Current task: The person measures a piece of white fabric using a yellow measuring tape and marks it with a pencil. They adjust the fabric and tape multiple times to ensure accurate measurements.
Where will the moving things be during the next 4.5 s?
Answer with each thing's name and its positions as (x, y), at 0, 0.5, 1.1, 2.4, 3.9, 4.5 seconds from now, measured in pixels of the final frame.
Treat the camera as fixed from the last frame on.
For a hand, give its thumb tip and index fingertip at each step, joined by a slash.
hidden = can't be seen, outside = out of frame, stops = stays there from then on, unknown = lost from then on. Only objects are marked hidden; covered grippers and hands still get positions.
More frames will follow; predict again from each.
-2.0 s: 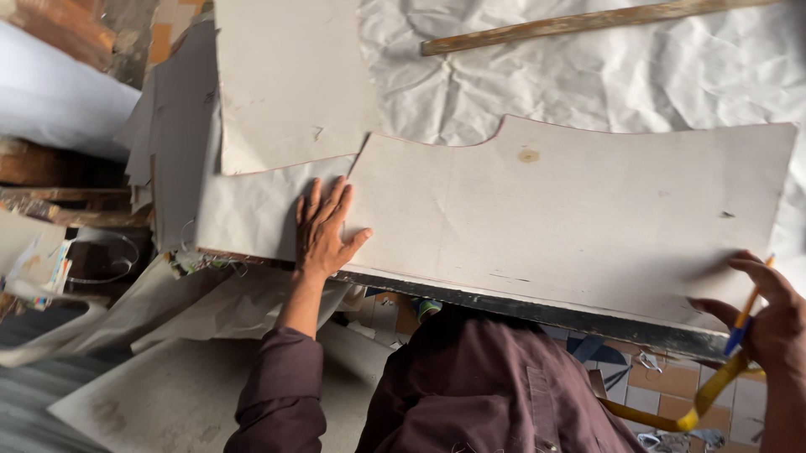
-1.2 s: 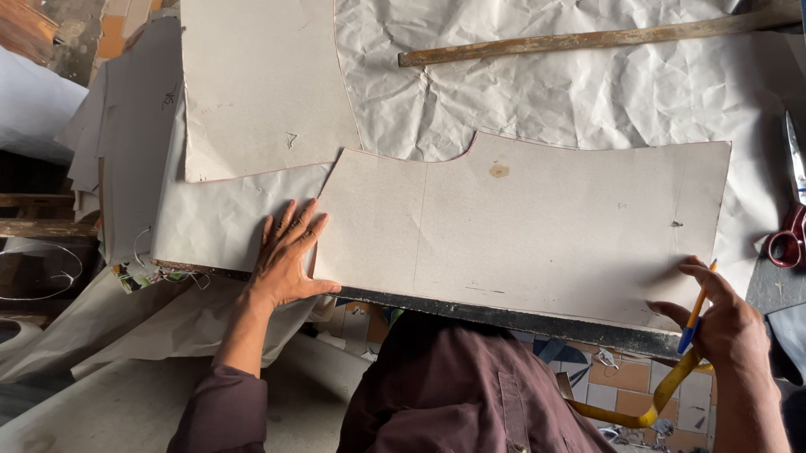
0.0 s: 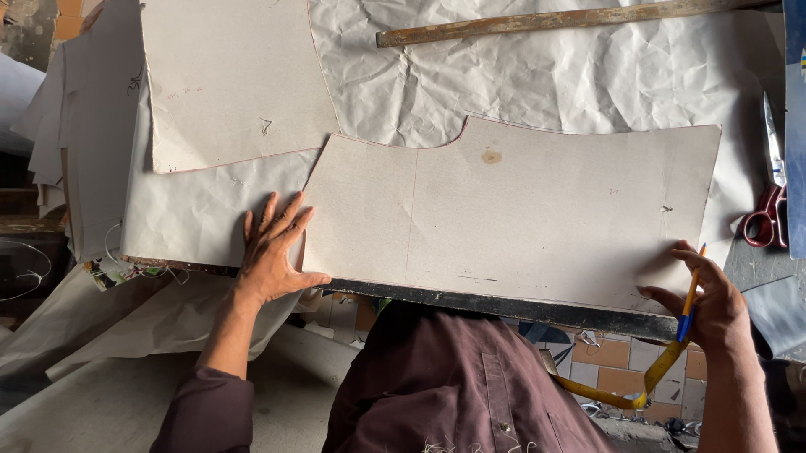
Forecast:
long cardboard garment pattern with brown stain: (506, 216) (504, 217) (501, 222) (496, 218) (524, 224) (524, 223)
orange pen with blue cap: (691, 294) (686, 295) (683, 294) (703, 305) (705, 298) (708, 299)
yellow measuring tape: (645, 395) (643, 395) (636, 392) (656, 403) (698, 353) (700, 368)
left hand: (328, 285)/(310, 213) (314, 278)/(301, 218) (309, 276)/(301, 219) (312, 264)/(301, 218) (348, 255)/(340, 184) (347, 258)/(335, 185)
right hand: (641, 285)/(668, 247) (635, 286)/(666, 246) (621, 288)/(646, 247) (703, 276)/(682, 240) (648, 279)/(669, 239) (668, 291)/(677, 254)

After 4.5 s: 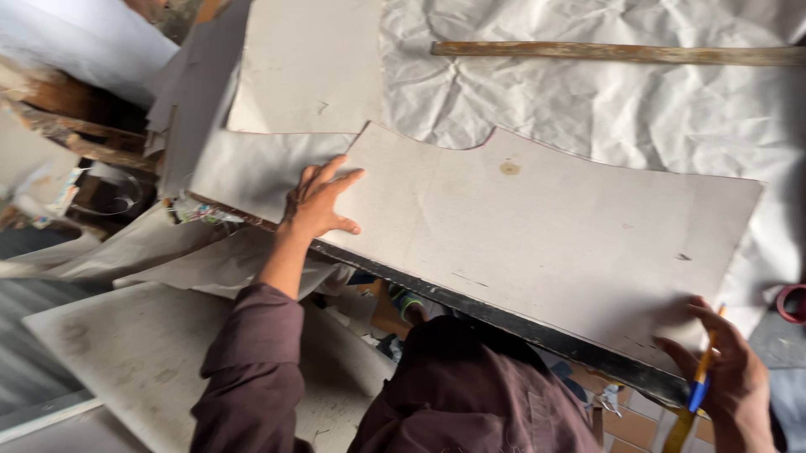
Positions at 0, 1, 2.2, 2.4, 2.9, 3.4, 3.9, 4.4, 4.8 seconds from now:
long cardboard garment pattern with brown stain: (523, 239) (457, 207) stops
orange pen with blue cap: (705, 362) (784, 309) (331, 99) (333, 132) (345, 126) (379, 86) (434, 121) (502, 122) (507, 120)
yellow measuring tape: (679, 433) hidden (356, 207) (364, 221) (376, 222) (388, 206) (414, 228) (456, 242) (453, 240)
left hand: (356, 237)/(361, 170) (414, 208)/(394, 159) (384, 199)/(373, 153) (390, 196)/(380, 174) (394, 209)/(382, 174) (392, 201)/(372, 155) (392, 202)/(373, 154) (397, 205)/(381, 160) (396, 205)/(380, 160)
right hand: (662, 343)/(683, 308) (712, 264)/(746, 235) (312, 120)/(315, 125) (316, 151)/(320, 151) (332, 145)/(335, 140) (357, 99)/(360, 95) (409, 126)/(412, 121) (475, 124)/(481, 123) (480, 118)/(486, 117)

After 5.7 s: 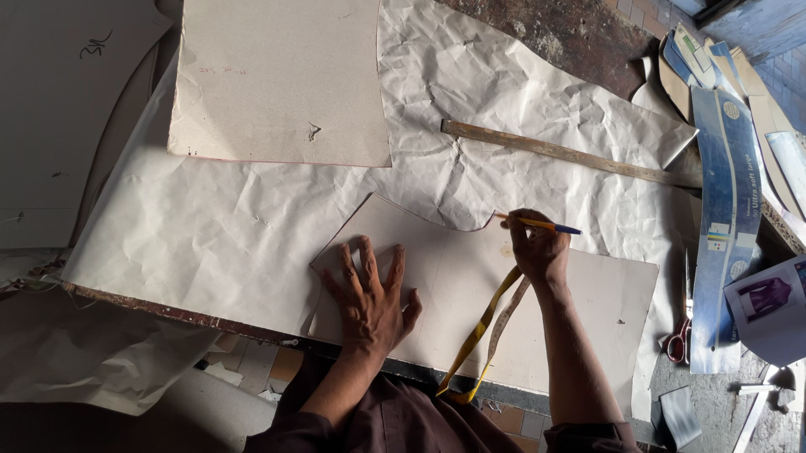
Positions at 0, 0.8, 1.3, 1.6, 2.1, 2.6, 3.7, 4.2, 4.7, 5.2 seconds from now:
orange pen with blue cap: (538, 223) (483, 295) (341, 281) (338, 291) (351, 260) (347, 254) (337, 344) (475, 317) (363, 352) (392, 367)
yellow measuring tape: (479, 331) (438, 373) (386, 372) (383, 375) (381, 361) (376, 354) (377, 397) (428, 397) (386, 414) (403, 424)
left hand: (413, 292)/(398, 246) (394, 294)/(375, 245) (402, 306)/(379, 258) (401, 308)/(379, 260) (398, 299)/(377, 256) (400, 305)/(378, 260) (341, 285)/(354, 240) (361, 305)/(366, 259) (321, 276)/(367, 261) (319, 280)/(369, 266)
right hand: (508, 212)/(507, 208) (436, 296)/(433, 287) (319, 315)/(318, 302) (317, 323)/(315, 311) (325, 286)/(326, 279) (314, 270)/(314, 259) (304, 342)/(306, 332) (427, 320)/(423, 314) (330, 353)/(325, 340) (364, 365)/(356, 351)

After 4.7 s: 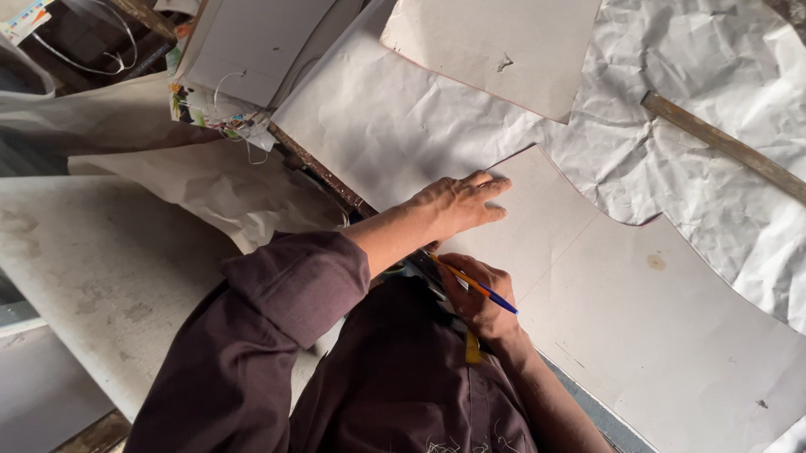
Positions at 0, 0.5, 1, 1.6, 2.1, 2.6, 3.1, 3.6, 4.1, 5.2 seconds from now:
orange pen with blue cap: (472, 283) (494, 309) (628, 426) outside outside outside outside outside outside outside
yellow measuring tape: (472, 347) (485, 364) outside outside outside outside outside outside outside outside
left hand: (453, 205)/(500, 209) (450, 207)/(500, 215) (463, 210)/(530, 228) (477, 238)/(554, 247) (491, 240)/(538, 242) (732, 448)/(745, 406) (724, 441)/outside (728, 444)/outside (726, 443)/outside (723, 443)/(794, 432)
right hand: (442, 270)/(442, 257) (467, 296)/(465, 280) (588, 398)/(586, 387) outside outside outside outside outside outside outside

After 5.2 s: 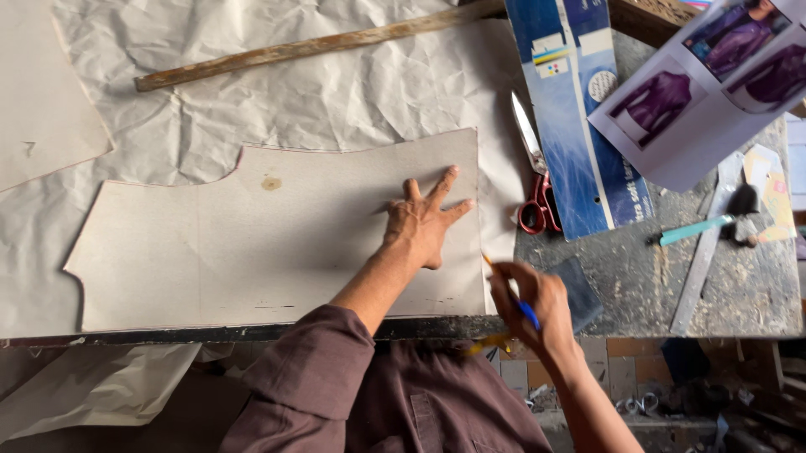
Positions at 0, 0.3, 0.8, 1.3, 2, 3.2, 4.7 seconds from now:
long cardboard garment pattern with brown stain: (287, 239) (287, 239) (287, 239) (287, 239) (275, 242) (282, 187) (300, 238)
orange pen with blue cap: (513, 293) (536, 362) (564, 264) (540, 186) (603, 261) hidden (571, 333)
yellow measuring tape: (491, 342) (504, 382) (521, 344) (535, 330) (538, 335) (479, 343) (510, 366)
large crumpled white sheet: (242, 113) (242, 113) (242, 113) (242, 113) (242, 113) (274, 95) (256, 111)
red-handled scissors: (536, 174) (536, 174) (536, 174) (553, 160) (560, 164) stops
left hand: (422, 260)/(468, 203) (423, 257)/(466, 198) (429, 271)/(448, 206) (423, 339)/(425, 278) (366, 334)/(377, 295) (342, 221)/(365, 206) (419, 255)/(408, 204)
right hand: (496, 278)/(495, 270) (510, 350)/(503, 337) (556, 261)/(550, 282) (532, 204)/(559, 220) (587, 282)/(586, 276) (454, 235)/(454, 223) (547, 311)/(542, 308)

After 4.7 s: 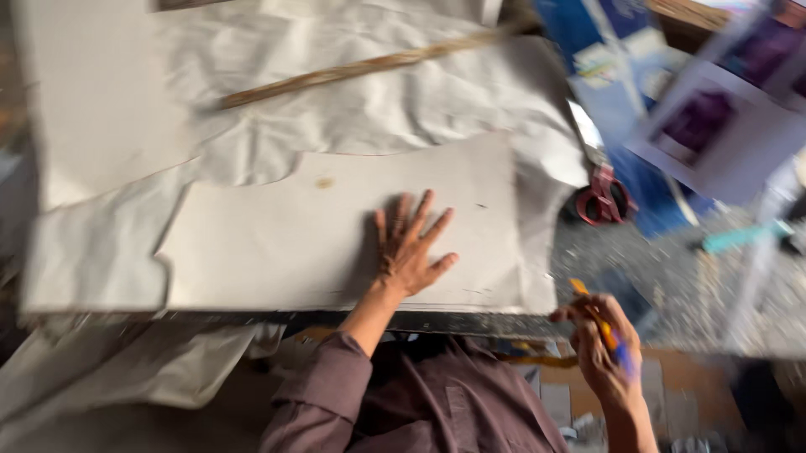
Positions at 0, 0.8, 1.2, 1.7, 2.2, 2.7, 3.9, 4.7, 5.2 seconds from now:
long cardboard garment pattern with brown stain: (346, 237) (328, 232) (316, 231) (320, 240) stops
orange pen with blue cap: (604, 330) (533, 304) (526, 312) (524, 317) (525, 317) (520, 315) (519, 316) (458, 143) (501, 177)
yellow measuring tape: (542, 361) (480, 340) (494, 346) (474, 359) (479, 366) (483, 349) (490, 354) (442, 271) (459, 277)
large crumpled white sheet: (315, 123) (282, 119) (283, 124) (290, 127) (293, 124) (297, 120) (302, 123) (291, 117) (291, 117)
left hand: (454, 254)/(445, 206) (355, 208)/(337, 164) (354, 215)/(339, 173) (355, 217)/(341, 177) (356, 219)/(341, 177) (441, 250)/(458, 195) (464, 268)/(489, 200) (471, 247)/(483, 189) (456, 230)/(467, 188)
right hand: (580, 307)/(575, 305) (506, 297)/(521, 285) (505, 300)/(512, 294) (501, 305)/(509, 299) (502, 307)/(509, 304) (500, 306)/(509, 302) (500, 308)/(509, 301) (440, 140)/(440, 137) (481, 183)/(483, 165)

